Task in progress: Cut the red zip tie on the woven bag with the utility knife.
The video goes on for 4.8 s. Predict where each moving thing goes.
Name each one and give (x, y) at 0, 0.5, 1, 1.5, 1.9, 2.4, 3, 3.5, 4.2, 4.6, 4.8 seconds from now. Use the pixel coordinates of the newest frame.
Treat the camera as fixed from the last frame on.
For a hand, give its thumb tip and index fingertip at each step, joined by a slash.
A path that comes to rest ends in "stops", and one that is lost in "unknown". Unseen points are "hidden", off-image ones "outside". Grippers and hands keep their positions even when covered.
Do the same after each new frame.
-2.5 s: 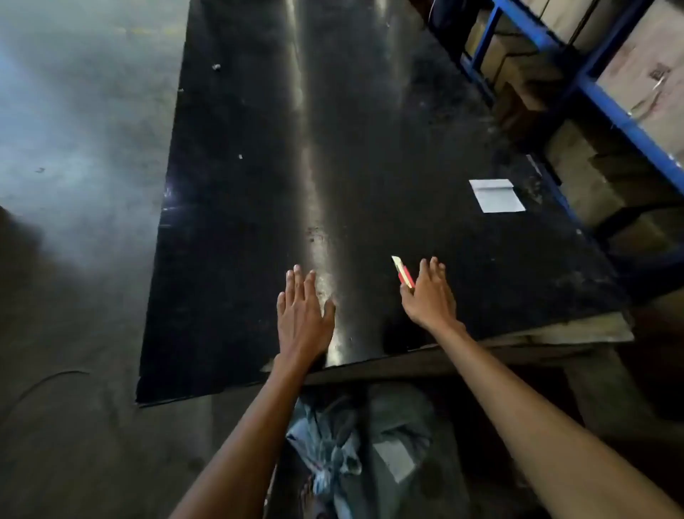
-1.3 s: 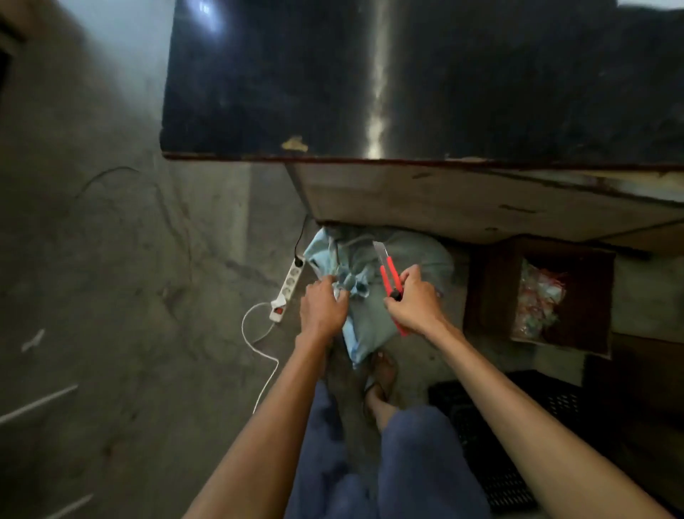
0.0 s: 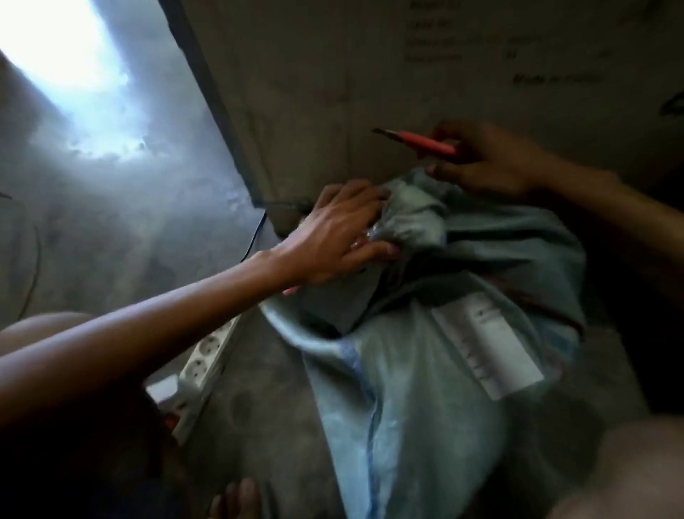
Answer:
red utility knife: (425, 143) hidden outside (367, 152) (386, 151) (387, 142) hidden (498, 90) (439, 47) (422, 77) (426, 78)
light blue woven bag: (427, 337) (433, 269) (381, 283) (379, 297) (387, 303) (383, 298) (418, 289) (426, 300) (412, 294) stops
left hand: (396, 250)/(383, 217) (336, 48)/(382, 101) (312, 82)/(362, 114) (306, 84)/(364, 101) (328, 91)/(380, 115) (330, 85)/(378, 129) (325, 127)/(370, 164) (379, 130)/(421, 161) (361, 122)/(405, 150) (368, 125)/(408, 153) (374, 128)/(410, 152)
right hand: (426, 167)/(424, 152) outside/(527, 16) (442, 123)/(432, 125) (386, 200)/(399, 180) (388, 195)/(406, 171) (392, 183)/(419, 173) (572, 25)/(611, 9) (436, 159)/(477, 121) (470, 141)/(458, 189) (451, 146)/(434, 182) (452, 142)/(433, 179)

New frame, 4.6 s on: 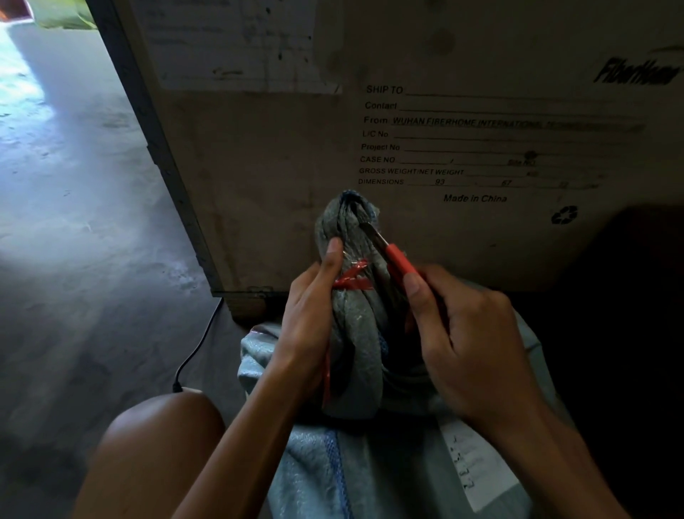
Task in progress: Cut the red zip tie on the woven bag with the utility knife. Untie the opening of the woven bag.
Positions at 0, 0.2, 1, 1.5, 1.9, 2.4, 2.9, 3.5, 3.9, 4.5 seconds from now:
red utility knife: (399, 261) (400, 259) (471, 262) (489, 260) (505, 310) outside outside stops
light blue woven bag: (385, 396) (383, 396) (403, 406) (410, 415) (391, 436) (405, 476) (409, 487) (403, 443) (399, 426) (387, 405)
left hand: (336, 244)/(370, 264) (341, 246)/(372, 263) (370, 248)/(376, 265) (379, 278)/(370, 252) (362, 286)/(360, 259) (455, 328)/(404, 297) (429, 327)/(403, 313) (387, 283)/(394, 291) (356, 274)/(387, 281) (323, 247)/(363, 251)
right hand: (411, 273)/(399, 300) (411, 271)/(399, 299) (408, 277)/(427, 258) (480, 289)/(481, 241) (468, 288)/(492, 278) outside (584, 487)/(593, 473) (495, 260)/(482, 229) (444, 196)/(444, 151) (409, 283)/(405, 289)

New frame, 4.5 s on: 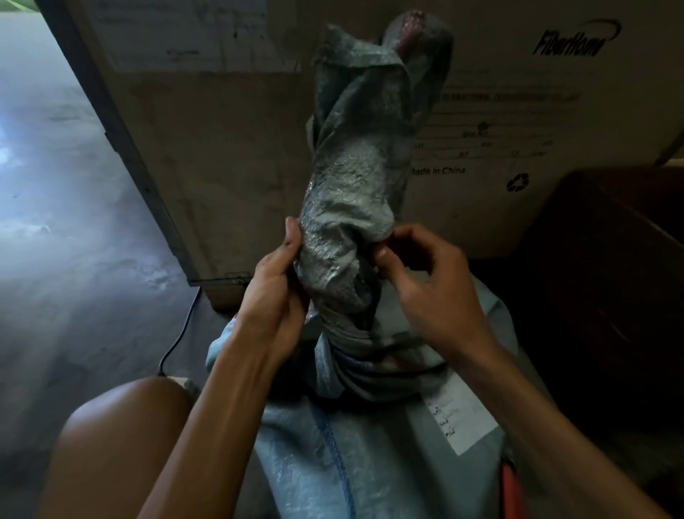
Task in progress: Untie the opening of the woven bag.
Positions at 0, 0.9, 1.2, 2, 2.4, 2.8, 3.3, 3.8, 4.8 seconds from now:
light blue woven bag: (363, 358) (372, 361) (369, 364) (382, 350) (378, 347) (388, 348) (387, 368) (389, 372) (375, 357)
red zip tie: (321, 378) (321, 378) (321, 378) (321, 378) (346, 275) (356, 280) (349, 277) (363, 298) (326, 282)
left hand: (294, 220)/(333, 223) (287, 215)/(317, 221) (270, 209)/(307, 209) (347, 216)/(309, 226) (354, 218)/(318, 277) (405, 278)/(361, 296) (382, 293)/(337, 277) (391, 301)/(346, 296) (336, 266)/(357, 267)
right hand: (375, 246)/(372, 252) (408, 243)/(388, 265) (350, 274)/(353, 269) (416, 236)/(399, 231) (438, 237)/(424, 260) (451, 204)/(418, 234) (431, 249)/(433, 275) (488, 206)/(480, 221) (404, 264)/(395, 257)

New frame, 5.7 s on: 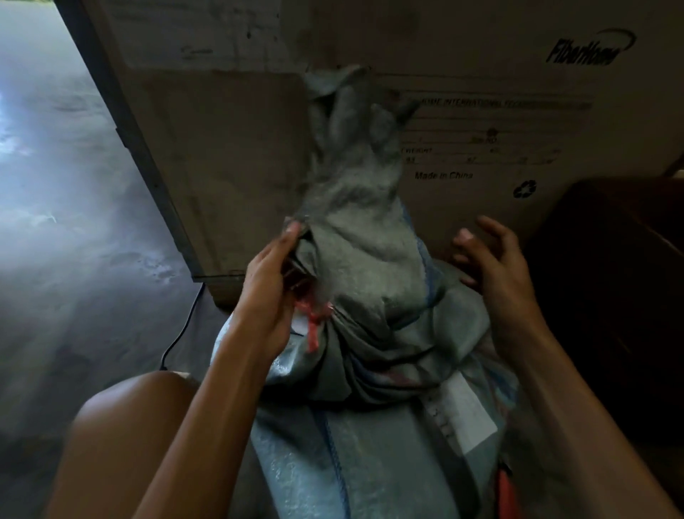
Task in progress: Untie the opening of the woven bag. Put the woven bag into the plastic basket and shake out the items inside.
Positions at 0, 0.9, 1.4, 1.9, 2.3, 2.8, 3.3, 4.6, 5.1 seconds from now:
light blue woven bag: (374, 358) (383, 364) (365, 373) (378, 385) (370, 386) (374, 371) (377, 359) hidden hidden
left hand: (296, 228)/(317, 232) (364, 244)/(357, 280) (325, 226)/(310, 269) (335, 287)/(327, 270) (318, 264)/(295, 275) (334, 255)/(302, 220) (335, 271)/(313, 245) unknown
right hand: (456, 233)/(466, 219) (458, 208)/(454, 198) (404, 252)/(419, 270) (460, 225)/(417, 237) (415, 278)/(411, 272) (414, 278)/(428, 239) (463, 248)/(407, 252) unknown

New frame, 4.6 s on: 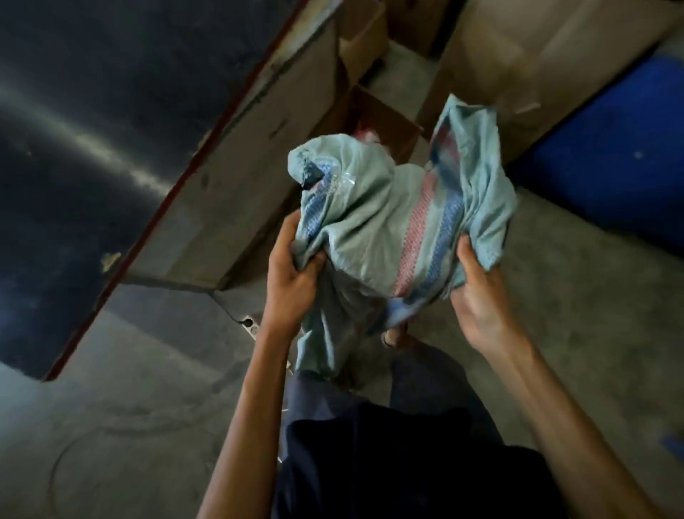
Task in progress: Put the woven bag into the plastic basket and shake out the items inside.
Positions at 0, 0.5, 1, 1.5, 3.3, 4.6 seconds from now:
light blue woven bag: (390, 230) (515, 261) (475, 255) (444, 296) (477, 290) (598, 204)
left hand: (323, 249)/(316, 211) (454, 268)/(449, 236) (474, 206)/(457, 189) (438, 260)/(429, 256) (440, 291)/(427, 296) (525, 113)/(536, 128)
right hand: (456, 233)/(452, 217) (552, 282)/(559, 263) (494, 209)/(507, 210) (455, 260)/(454, 267) (508, 328)/(498, 328) outside

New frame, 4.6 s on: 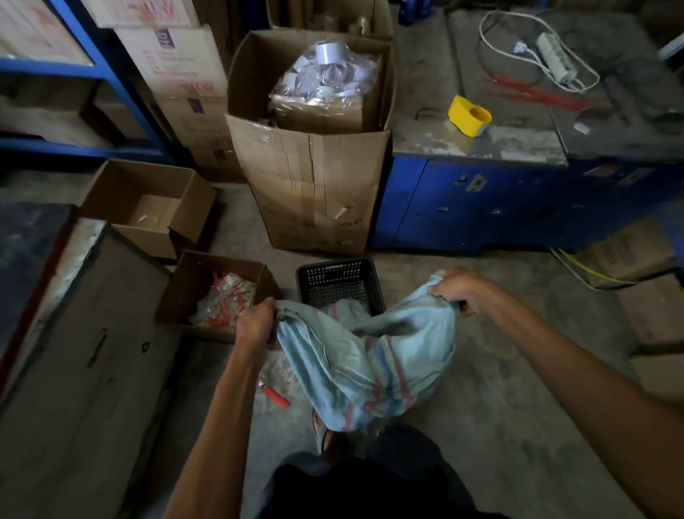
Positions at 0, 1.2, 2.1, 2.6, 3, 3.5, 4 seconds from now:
light blue woven bag: (369, 353) (372, 301) (378, 303) (370, 350) (379, 323) (396, 277) (427, 261)
left hand: (269, 299)/(282, 311) (280, 253)/(275, 270) (239, 241)/(239, 239) (303, 353)/(300, 352) unknown
right hand: (430, 288)/(428, 290) (433, 220)/(440, 223) (497, 120)/(515, 124) (439, 341)/(449, 351) unknown

